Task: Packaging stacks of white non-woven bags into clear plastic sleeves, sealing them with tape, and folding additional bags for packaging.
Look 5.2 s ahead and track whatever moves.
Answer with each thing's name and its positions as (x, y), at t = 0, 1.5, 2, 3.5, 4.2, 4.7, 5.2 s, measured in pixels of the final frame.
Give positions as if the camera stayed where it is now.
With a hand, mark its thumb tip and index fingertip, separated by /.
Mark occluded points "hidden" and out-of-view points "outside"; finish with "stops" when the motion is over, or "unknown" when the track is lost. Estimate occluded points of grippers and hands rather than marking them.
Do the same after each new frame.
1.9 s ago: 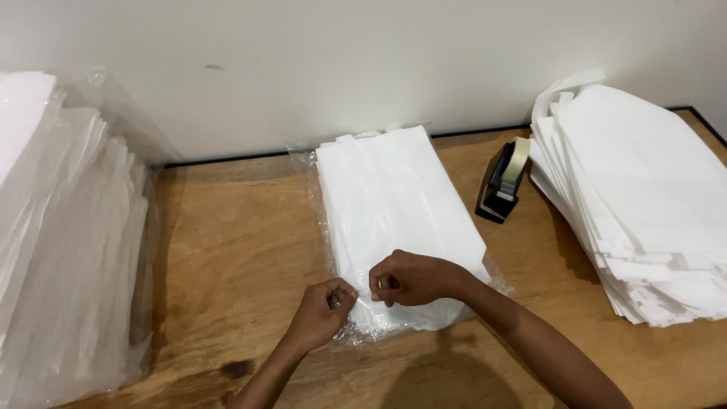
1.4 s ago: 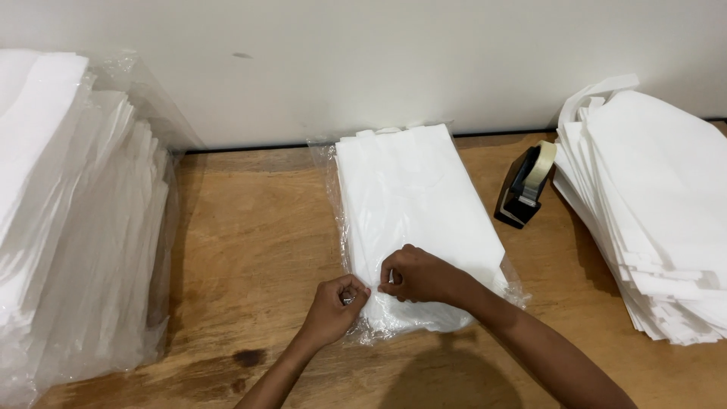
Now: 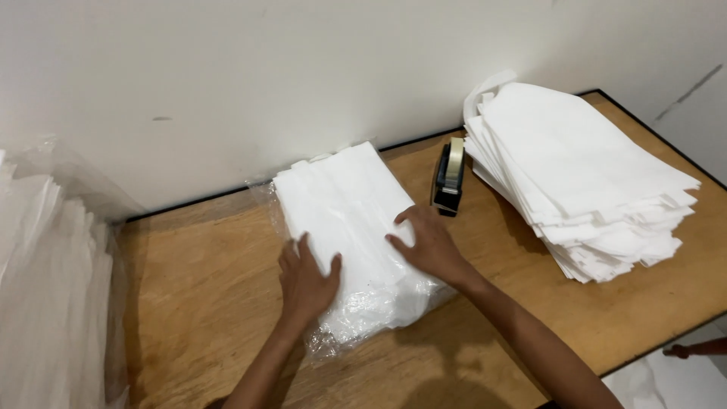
plastic-wrapped pack of white bags: (354, 244) (457, 241) (465, 253) (120, 272) outside outside outside
left hand: (338, 259)/(306, 237) (417, 175)/(406, 176) (417, 203)/(411, 202) outside outside outside outside
right hand: (390, 241)/(397, 227) (517, 225)/(509, 226) (538, 219)/(518, 224) (165, 166)/(176, 176) outside outside outside

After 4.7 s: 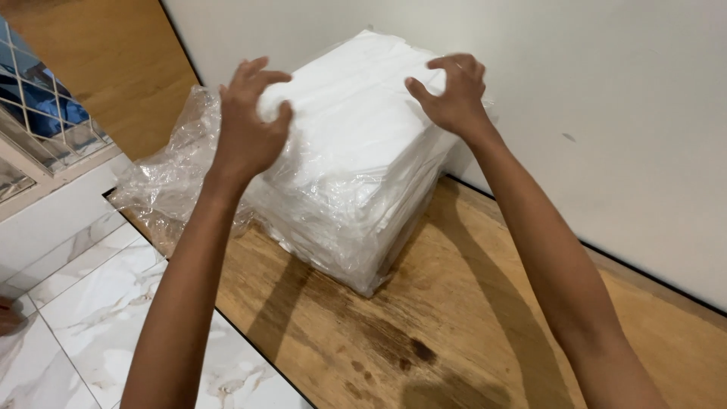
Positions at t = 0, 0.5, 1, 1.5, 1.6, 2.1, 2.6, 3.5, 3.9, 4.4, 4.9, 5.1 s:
left hand: (287, 108)/(292, 82) (336, 120)/(317, 101) (343, 132)/(322, 111) (344, 135)/(322, 109) (344, 135)/(323, 109) (351, 134)/(324, 103) (353, 106)/(347, 74) outside outside outside outside outside
right hand: (409, 83)/(433, 68) (356, 84)/(365, 69) (361, 94)/(368, 79) (364, 94)/(369, 77) (365, 93)/(370, 77) (369, 91)/(373, 74) (386, 76)/(397, 51) outside outside outside outside outside

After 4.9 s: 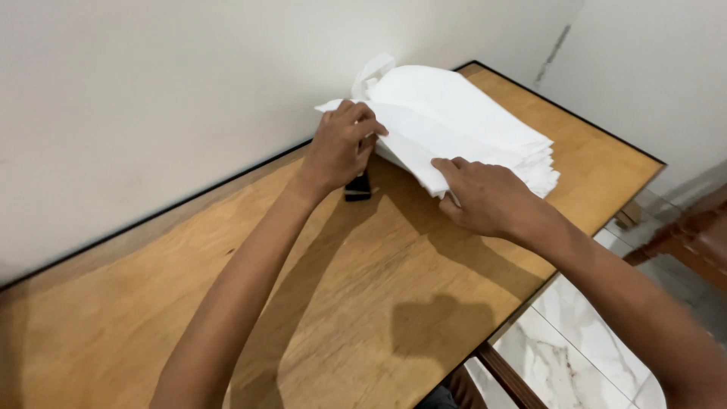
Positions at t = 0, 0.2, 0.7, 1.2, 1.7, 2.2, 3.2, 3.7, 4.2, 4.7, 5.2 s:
white non-woven bag: (403, 145) (294, 194) (89, 370) (232, 333) (248, 321) (242, 319) (240, 298) (252, 289) stops
left hand: (372, 135)/(380, 137) (301, 137)/(313, 138) (118, 217)/(129, 194) (181, 308)/(167, 287) (182, 352)/(166, 338) (165, 358)/(158, 343) (226, 360)/(230, 341) (219, 375)/(214, 351) (216, 377)/(217, 352) (213, 372)/(216, 349) (271, 265)/(275, 249)
right hand: (449, 201)/(437, 168) (393, 211)/(384, 196) (237, 220)/(236, 204) (316, 241)/(334, 214) (336, 259)/(344, 238) (348, 246)/(337, 206) (326, 285)/(319, 256) (328, 288)/(317, 261) (329, 309)/(315, 278) (326, 309)/(312, 283) (359, 252)/(344, 237)

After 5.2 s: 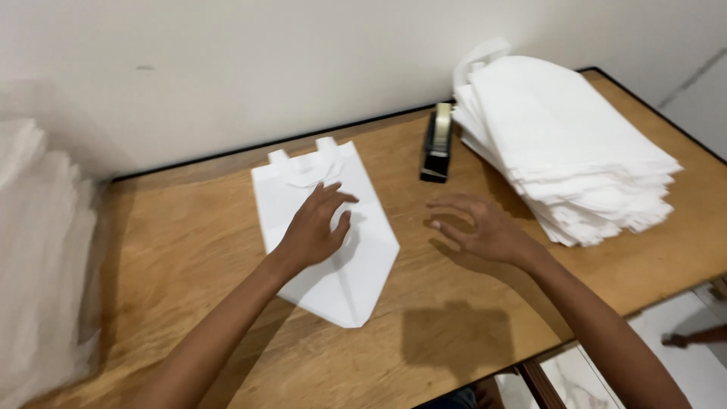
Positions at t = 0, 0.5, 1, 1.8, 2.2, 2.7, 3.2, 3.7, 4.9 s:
white non-woven bag: (566, 119) (566, 119) (559, 122) (504, 124) (368, 174) (328, 242) (335, 240) (317, 220) (325, 228)
left hand: (349, 215)/(355, 202) (484, 170)/(521, 135) (488, 164)/(514, 151) (402, 119)/(387, 68) (243, 168)/(236, 149) (243, 235)/(239, 221) (324, 200)/(315, 189) (275, 173)/(270, 171) (262, 223)/(265, 217)
right hand: (438, 226)/(426, 208) (576, 172)/(575, 142) (568, 196)/(573, 166) (630, 114)/(637, 98) (463, 123)/(482, 109) (400, 204)/(415, 189) (400, 240)/(417, 225) (400, 181)/(390, 175) (361, 194)/(357, 184)

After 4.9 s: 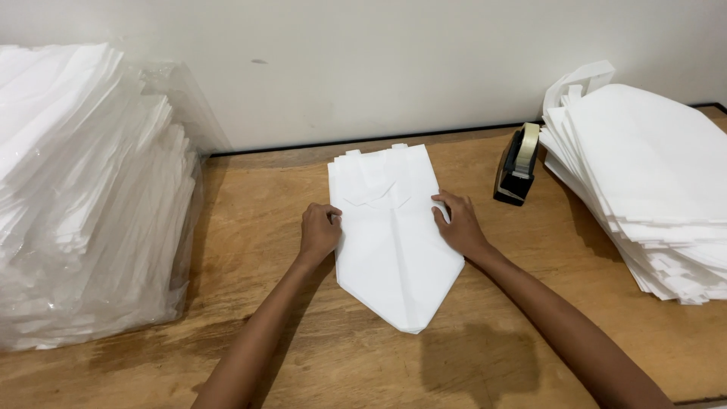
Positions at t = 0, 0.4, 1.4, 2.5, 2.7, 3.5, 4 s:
white non-woven bag: (653, 153) (653, 153) (653, 153) (564, 200) (488, 191) (394, 250) (390, 249)
left hand: (335, 220)/(338, 215) (369, 195)/(368, 187) (591, 219)/(618, 201) (434, 187)/(418, 155) (369, 192)/(365, 177) (292, 242)/(289, 234) (381, 217)/(378, 197)
right hand: (436, 209)/(432, 198) (463, 209)/(459, 195) (662, 252)/(670, 220) outside (661, 127)/(631, 151) (480, 230)/(492, 219) (470, 314)/(464, 270)

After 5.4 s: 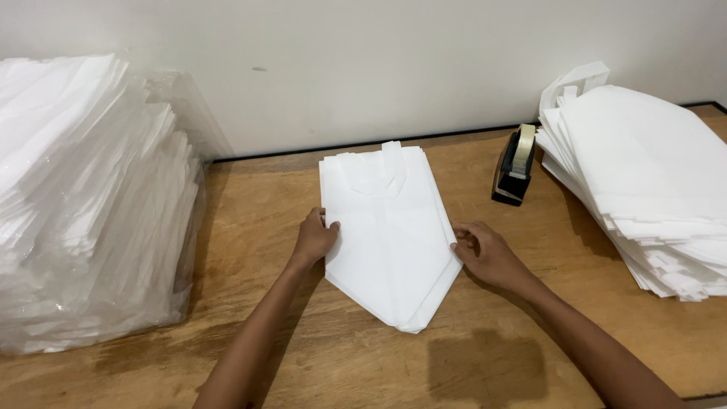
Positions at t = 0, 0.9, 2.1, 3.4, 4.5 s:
white non-woven bag: (389, 236) (395, 237) (421, 235) stops
white non-woven bag: (650, 153) (650, 153) (650, 153) (660, 177) (391, 243)
left hand: (337, 223)/(328, 213) (341, 246)/(333, 227) (453, 188)/(464, 170) (590, 216)/(619, 208) (314, 206)/(307, 200)
right hand: (453, 248)/(453, 225) (453, 250)/(457, 227) (570, 239)/(564, 217) (694, 255)/(685, 233) (459, 188)/(461, 189)

